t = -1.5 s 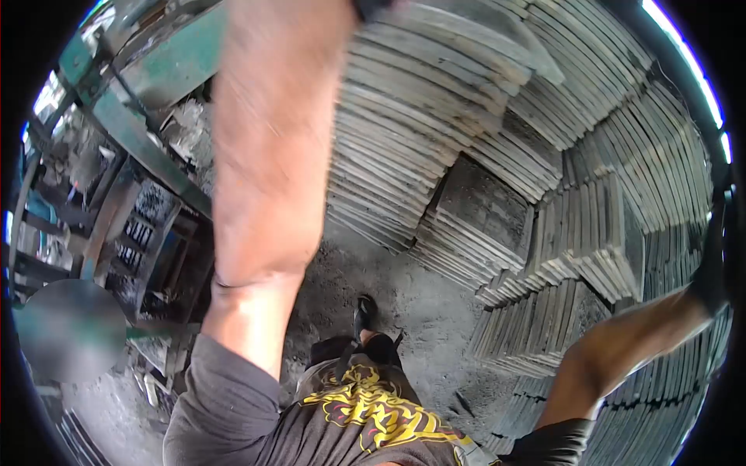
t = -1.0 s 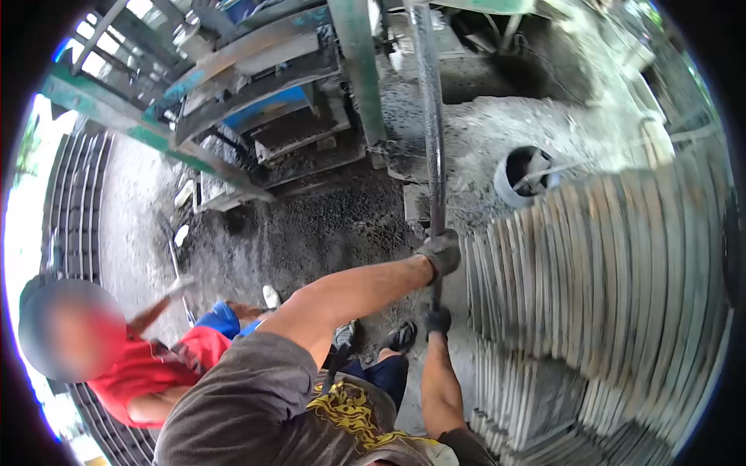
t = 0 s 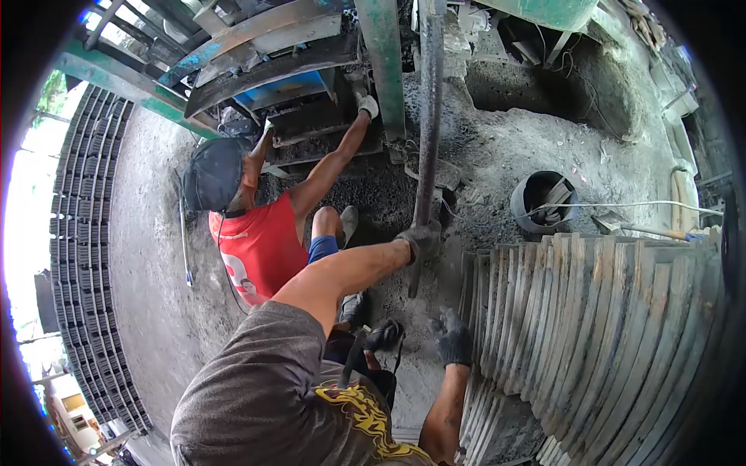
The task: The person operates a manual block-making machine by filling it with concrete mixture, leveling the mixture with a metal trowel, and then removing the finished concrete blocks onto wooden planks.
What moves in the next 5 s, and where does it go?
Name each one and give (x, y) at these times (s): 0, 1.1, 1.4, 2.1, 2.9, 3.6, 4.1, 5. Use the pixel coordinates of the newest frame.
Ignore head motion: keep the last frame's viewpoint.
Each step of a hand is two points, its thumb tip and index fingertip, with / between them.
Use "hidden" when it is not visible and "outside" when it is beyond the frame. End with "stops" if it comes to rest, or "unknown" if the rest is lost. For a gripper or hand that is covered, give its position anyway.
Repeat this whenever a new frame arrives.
long metal lever: (428, 140) (351, 274) (351, 274) (514, 117) (616, 225) (703, 253) hidden hidden
flat metal trowel: hidden hidden hidden hidden (275, 98) (270, 47) (269, 32) (249, 122)
flat metal trowel: hidden hidden hidden hidden (299, 99) (277, 43) (283, 37) (329, 112)
left hand: (419, 241)/(420, 239) (492, 430)/(520, 409) (528, 456)/(595, 418) (259, 277)/(269, 264) (306, 151)/(311, 147) (233, 44)/(236, 39) (238, 66)/(253, 64) (248, 126)/(240, 118)

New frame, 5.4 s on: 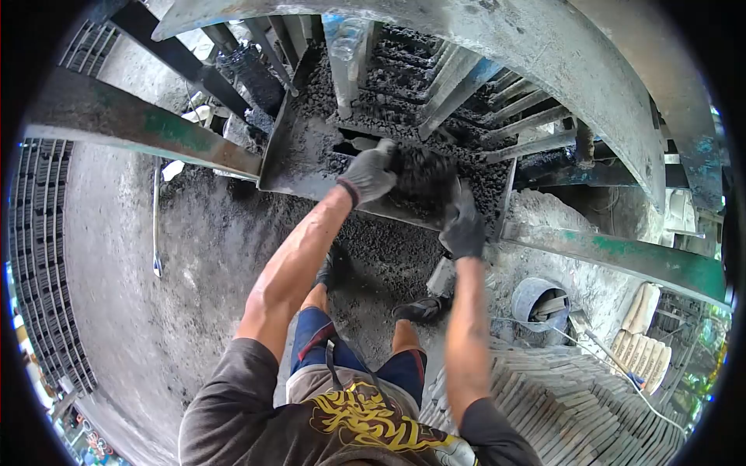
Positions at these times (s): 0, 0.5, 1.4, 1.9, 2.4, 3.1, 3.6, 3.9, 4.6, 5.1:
flat metal trowel: (387, 151) (383, 151) (376, 150) (388, 158) (377, 299) (312, 124) (357, 173) (299, 188) (308, 163) (291, 159)
flat metal trowel: (458, 198) (448, 192) (428, 181) (463, 198) (326, 201) (424, 172) (472, 160) (402, 187) (457, 150) (422, 156)
dark concrete mixture: (417, 169) (404, 180) (406, 171) (420, 177) (405, 174) (401, 174) (416, 182) (393, 170) stops
left hand: (391, 172)/(402, 146) (356, 133)/(356, 127) (380, 166)/(386, 152) (394, 173)/(398, 172) (382, 322)/(389, 297) (326, 142)/(321, 128) (357, 201)/(350, 167) (310, 229)/(295, 198) (316, 200)/(307, 168) (301, 197)/(292, 169)
right hand: (447, 208)/(457, 187) (490, 161)/(490, 158) (431, 181)/(432, 161) (444, 200)/(450, 186) (364, 227)/(366, 219) (479, 127)/(480, 130) (475, 156)/(476, 149) (377, 198)/(388, 180) (484, 141)/(469, 132) (474, 131)/(473, 127)

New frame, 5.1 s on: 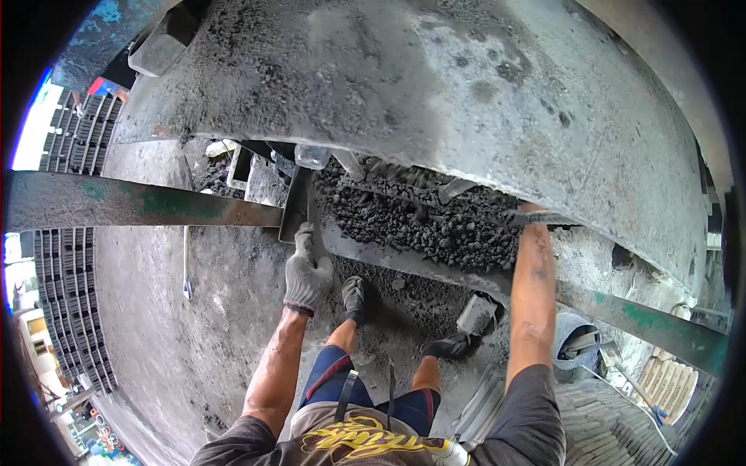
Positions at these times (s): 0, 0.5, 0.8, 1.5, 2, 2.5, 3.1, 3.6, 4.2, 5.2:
flat metal trowel: (310, 212) (310, 180) (318, 166) (337, 137) (359, 185) (395, 210) (436, 239) (317, 235) (445, 207) (488, 406)
flat metal trowel: (447, 204) (397, 219) (534, 245) hidden hidden (504, 268) (521, 255) (531, 246) (528, 254) (496, 423)
dark concrete mixture: (420, 221) (382, 221) (445, 231) (415, 217) (407, 208) (421, 224) (459, 223) (412, 227) (401, 227) (430, 248)
left hand: (321, 253)/(311, 224) (322, 206)/(310, 175) (410, 216)/(410, 215) (340, 167)/(333, 138) (373, 205)/(366, 173) (361, 169)/(360, 160) (436, 230)/(439, 207) (323, 273)/(314, 243) (425, 211)/(436, 201) (495, 401)/(516, 386)
right hand: (504, 171)/(503, 166) (402, 229)/(406, 218) (517, 262)/(526, 248) (489, 182)/(494, 173) (400, 194)/(410, 185) (503, 298)/(519, 284) (509, 216)/(523, 204) (509, 240)/(520, 223) (506, 288)/(513, 280) unknown

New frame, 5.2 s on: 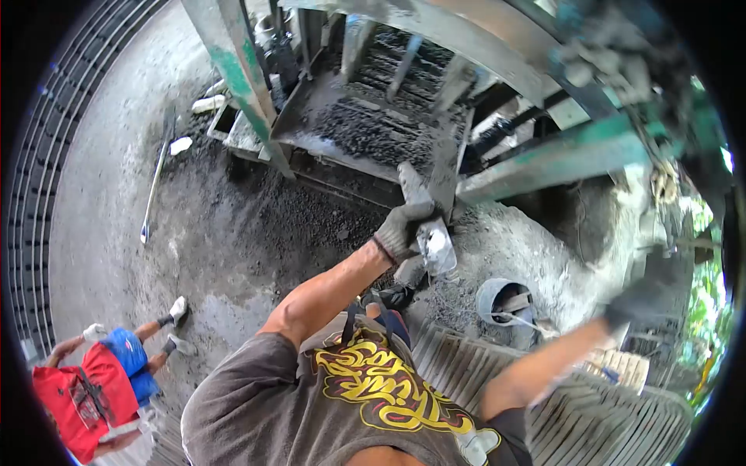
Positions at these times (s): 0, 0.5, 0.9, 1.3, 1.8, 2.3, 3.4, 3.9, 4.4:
flat metal trowel: (425, 221) (402, 268) (384, 259) (386, 258) hidden hidden (415, 220) (405, 198) (359, 97)
flat metal trowel: (436, 242) (407, 281) (397, 253) (391, 265) hidden hidden (419, 220) (410, 199) (364, 97)
left hand: (429, 205)/(444, 206) (415, 279)/(432, 274) (397, 278)/(404, 261) (399, 285)/(407, 276) unknown

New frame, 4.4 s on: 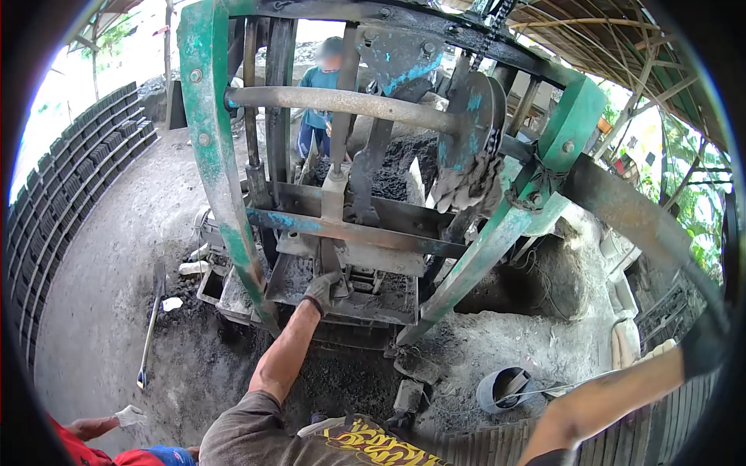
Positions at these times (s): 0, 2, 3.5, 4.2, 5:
long metal lever: (659, 239) (679, 182) outside (450, 342) (478, 396)
left hand: (339, 271)/(342, 272) (338, 248)/(340, 257) outside (424, 405)/(425, 405) outside

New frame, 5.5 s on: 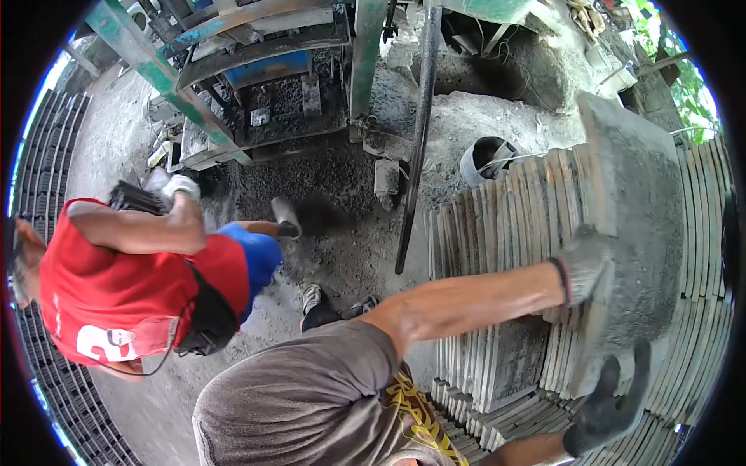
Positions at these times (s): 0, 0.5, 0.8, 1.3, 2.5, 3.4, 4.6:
long metal lever: (422, 128) (422, 128) (506, 89) (537, 117) hidden hidden hidden
grey wooden plank: (635, 239) (302, 179) (278, 167) hidden hidden hidden hidden
flat metal trowel: hidden (242, 35) (242, 35) (242, 35) outside (237, 40) hidden
flat metal trowel: hidden hidden (257, 37) (257, 37) outside (293, 35) (308, 67)
left hand: (618, 252)/(618, 250) (268, 226)/(275, 216) (257, 192)/(262, 186) (276, 111)/(280, 110) outside (246, 43)/(238, 35) (232, 64)/(234, 64)
right hand: (610, 367)/(641, 345) (456, 230)/(463, 218) (411, 205)/(413, 206) (428, 223)/(429, 221) (603, 19)/(656, 41) (283, 45)/(288, 21) (303, 60)/(303, 55)

